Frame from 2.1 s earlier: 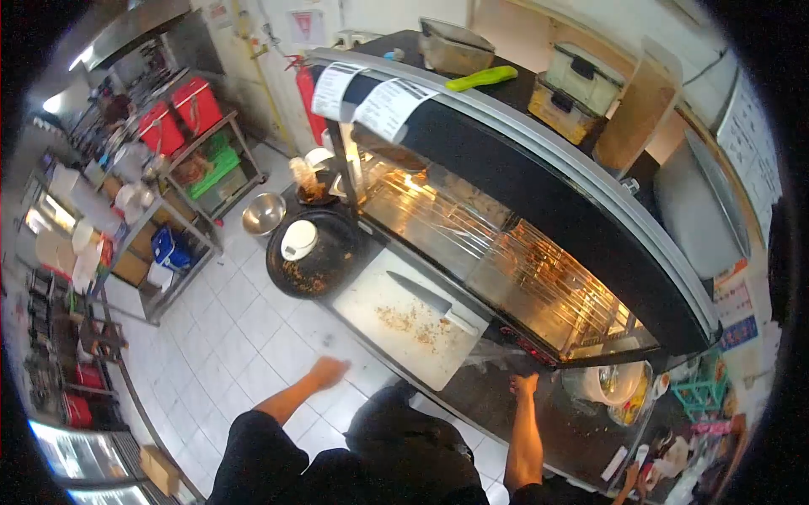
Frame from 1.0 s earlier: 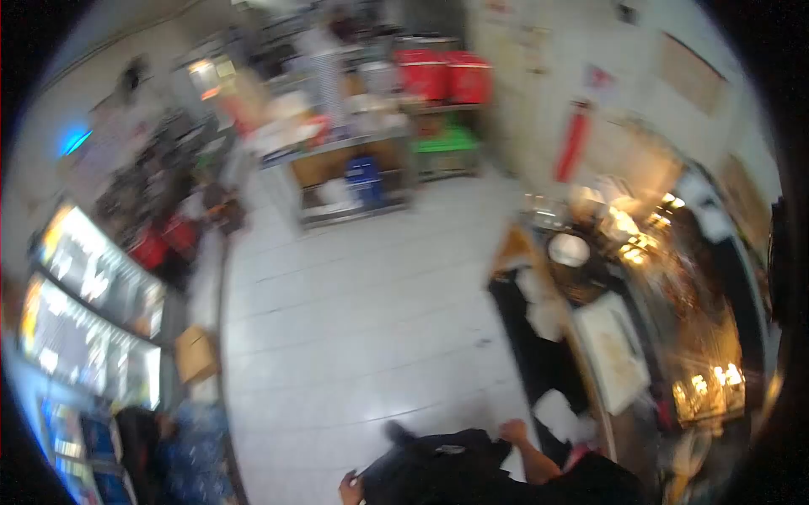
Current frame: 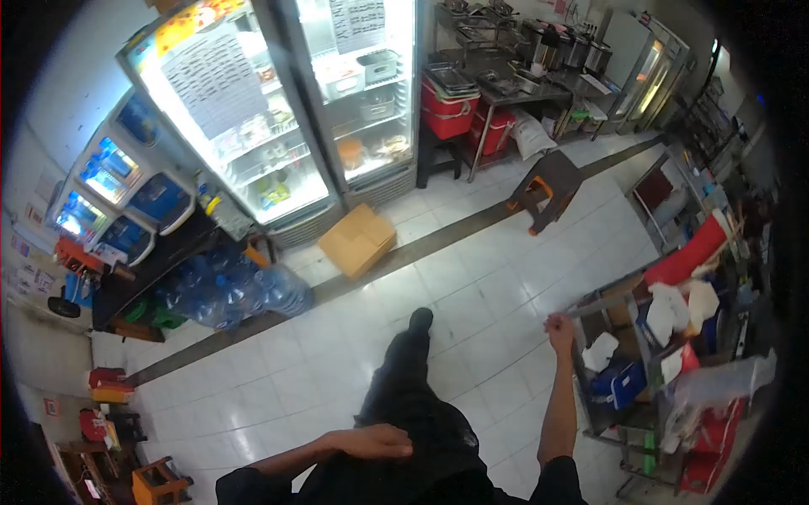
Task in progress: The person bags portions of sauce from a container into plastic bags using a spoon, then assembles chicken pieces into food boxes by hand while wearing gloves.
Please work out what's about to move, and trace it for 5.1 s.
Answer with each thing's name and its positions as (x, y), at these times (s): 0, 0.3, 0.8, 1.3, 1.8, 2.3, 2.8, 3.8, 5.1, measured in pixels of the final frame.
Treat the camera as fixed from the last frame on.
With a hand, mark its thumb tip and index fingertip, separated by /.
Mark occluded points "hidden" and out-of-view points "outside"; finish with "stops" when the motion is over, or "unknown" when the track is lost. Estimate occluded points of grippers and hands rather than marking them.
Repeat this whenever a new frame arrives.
stack of small clear zip bags: hidden hidden hidden (527, 79) (527, 79) (525, 78) (527, 79) (530, 76) (542, 110)
left hand: (412, 451)/(405, 458) (489, 239)/(481, 265) (509, 138)/(512, 139) (501, 105)/(498, 107) (502, 165)/(502, 169) (547, 169)/(547, 173) (539, 165)/(539, 169) (533, 125)/(532, 127) (544, 104)/(542, 104)
right hand: (548, 323)/(546, 321) (540, 284)/(538, 287) (561, 265)/(562, 272) (574, 92)/(572, 93) (556, 76)/(557, 77) (528, 81)/(525, 73) (526, 81)/(525, 75) (532, 74)/(532, 72) (550, 109)/(549, 106)

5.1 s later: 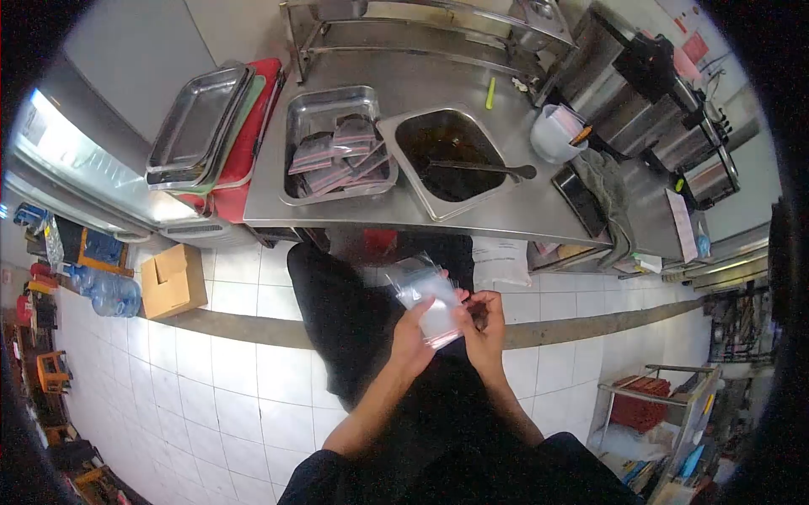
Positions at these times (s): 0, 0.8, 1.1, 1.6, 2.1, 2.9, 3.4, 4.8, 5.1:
stack of small clear zip bags: (426, 300) (405, 292) (419, 291) (442, 334) (427, 330) (418, 305) (411, 293) (397, 297) (406, 289)
left hand: (432, 299)/(445, 278) (397, 285)/(419, 279) (396, 280)/(428, 273) (432, 328)/(446, 326) (415, 326)/(432, 319) (402, 310)/(400, 306) (404, 307)/(384, 293) (391, 275)/(384, 252) (398, 270)/(384, 244)
right hand: (454, 313)/(470, 295) (458, 295)/(458, 293) (445, 296)/(446, 286) (445, 277)/(417, 251) (417, 297)/(400, 280) (422, 267)/(412, 254) (417, 269)/(412, 248) (405, 297)/(399, 292) (417, 285)/(420, 272)

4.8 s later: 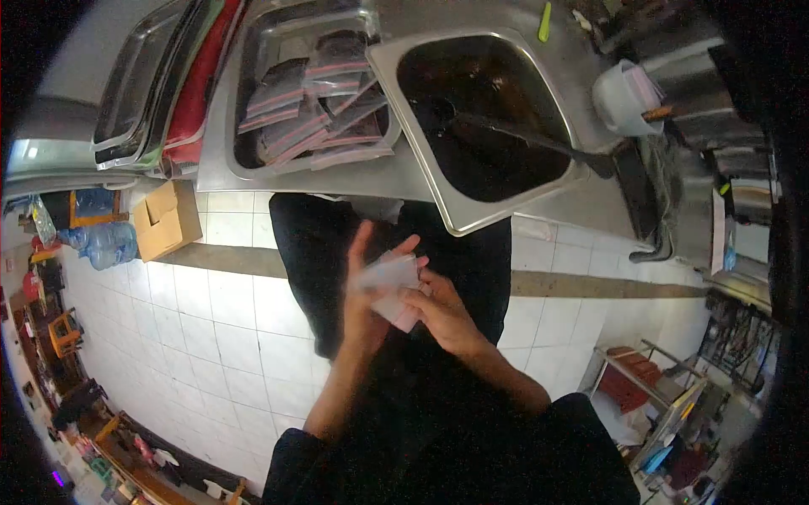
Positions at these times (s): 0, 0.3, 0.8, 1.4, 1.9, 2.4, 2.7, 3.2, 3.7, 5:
stack of small clear zip bags: (391, 288) (403, 282) (372, 274) (409, 305) (419, 312) (413, 297) (407, 297) (373, 312) (373, 295) (321, 301)
small clear zip bag: hidden hidden (413, 290) (453, 262) (468, 255) (427, 258) (423, 263) (420, 275) (461, 297) (371, 290)
black ladle: (512, 131) (512, 131) (512, 131) (512, 131) (512, 131) (512, 131) (512, 131) (512, 131) (512, 131) (546, 117)
left hand: (381, 278)/(378, 229) (390, 274)/(376, 222) (391, 265)/(374, 228) (432, 289)/(434, 268) (453, 296)/(441, 282) (432, 297)/(426, 294) (415, 290)/(407, 293) (427, 307)/(422, 300) (442, 320)/(451, 291) (391, 295)/(353, 229)
right hand: (401, 289)/(394, 276) (418, 279)/(423, 256) (409, 286)/(418, 262) (457, 290)/(461, 284) (452, 295)/(458, 289) (424, 304)/(427, 287) (433, 294)/(440, 295) (438, 286)/(439, 272) (467, 314)/(475, 298) (606, 168)/(608, 149)

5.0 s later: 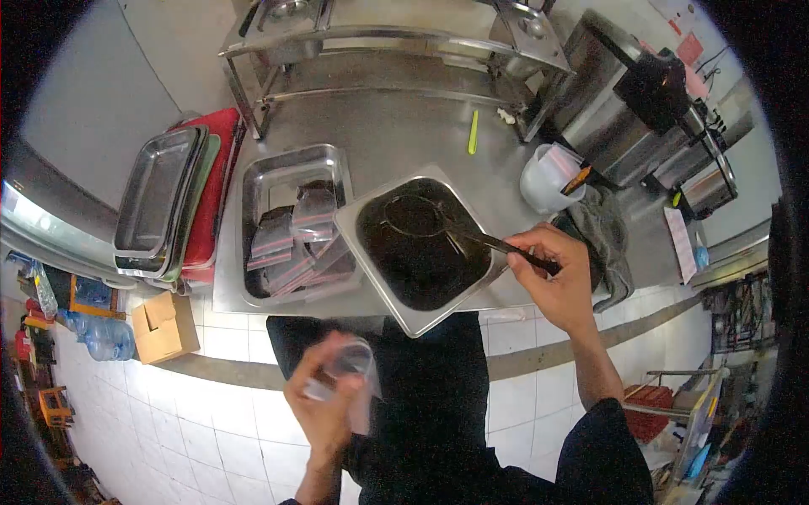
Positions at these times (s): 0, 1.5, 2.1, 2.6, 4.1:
stack of small clear zip bags: (324, 385) (381, 281) (377, 279) (347, 282) (211, 282)
small clear zip bag: (355, 376) (440, 257) (435, 264) (395, 241) (228, 271)
black ladle: (466, 234) (538, 178) (528, 214) (540, 158) hidden
left hand: (367, 376)/(340, 339) (452, 261)/(427, 197) (447, 250)/(435, 218) (405, 249)/(372, 187) (209, 263)/(206, 256)
right hand: (511, 261)/(509, 247) (629, 220)/(633, 193) (629, 237)/(647, 235) (588, 251)/(591, 222) (225, 248)/(230, 237)

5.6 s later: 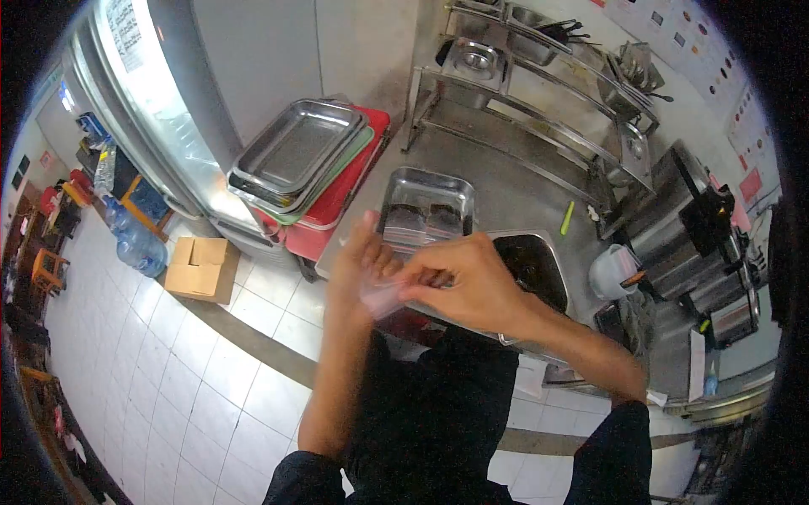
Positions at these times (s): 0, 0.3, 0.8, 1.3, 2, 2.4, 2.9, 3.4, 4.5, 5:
stack of small clear zip bags: (380, 297) (390, 290) (413, 310) (440, 333) hidden hidden (386, 369) (400, 371) (440, 381) (442, 392)
small clear zip bag: hidden (431, 280) (451, 297) (452, 294) (446, 300) (447, 315) (442, 334) (486, 343) (470, 385) (464, 392)
black ladle: hidden hidden hidden hidden (546, 304) (546, 304) (546, 304) (546, 304) (546, 279) (524, 298)
left hand: (363, 211)/(372, 217) (346, 229)/(362, 232) (460, 321)/(442, 290) (458, 344)/(440, 332) (444, 349)/(432, 347) (434, 328)/(419, 347) (446, 370)/(436, 378) (451, 371)/(424, 345) (486, 390)/(467, 361) (475, 391)/(460, 365)
right hand: (412, 293)/(404, 277) (455, 261)/(448, 258) (452, 306)/(468, 298) (440, 338)/(459, 329) (434, 352)/(441, 336) (435, 343)/(451, 343) (462, 348)/(466, 327) (497, 376)/(508, 339) (570, 295)/(572, 285) (542, 310)/(547, 302)

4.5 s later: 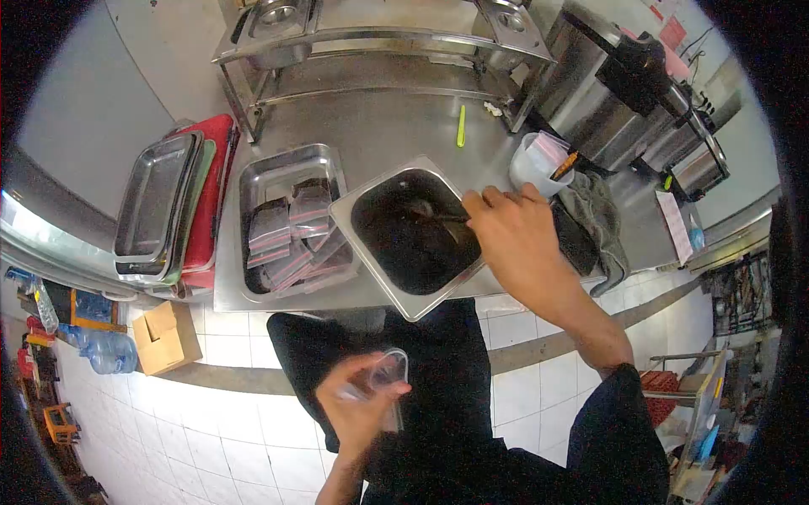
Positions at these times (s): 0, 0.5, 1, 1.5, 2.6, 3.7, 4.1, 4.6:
stack of small clear zip bags: (353, 393) (361, 403) (325, 347) (369, 250) (365, 245) (306, 302) (286, 378) (206, 198)
small clear zip bag: (389, 383) (386, 393) (352, 321) (415, 214) (421, 214) (357, 262) (359, 316) (268, 177)
black ladle: (442, 217) (423, 250) (469, 201) (533, 138) (525, 176) hidden hidden (454, 248)
left hand: (410, 383)/(378, 356) (392, 393)/(375, 360) (367, 325)/(336, 288) (438, 223)/(405, 170) (439, 215)/(416, 170) (368, 272)/(326, 229) (325, 334)/(313, 329) (243, 176)/(240, 173)
right hand: (477, 228)/(476, 214) (447, 260)/(449, 247) (516, 231)/(520, 219) (604, 187)/(608, 164) (610, 190)/(632, 183) (397, 300)/(374, 268) (373, 315)/(356, 297) (270, 157)/(274, 146)

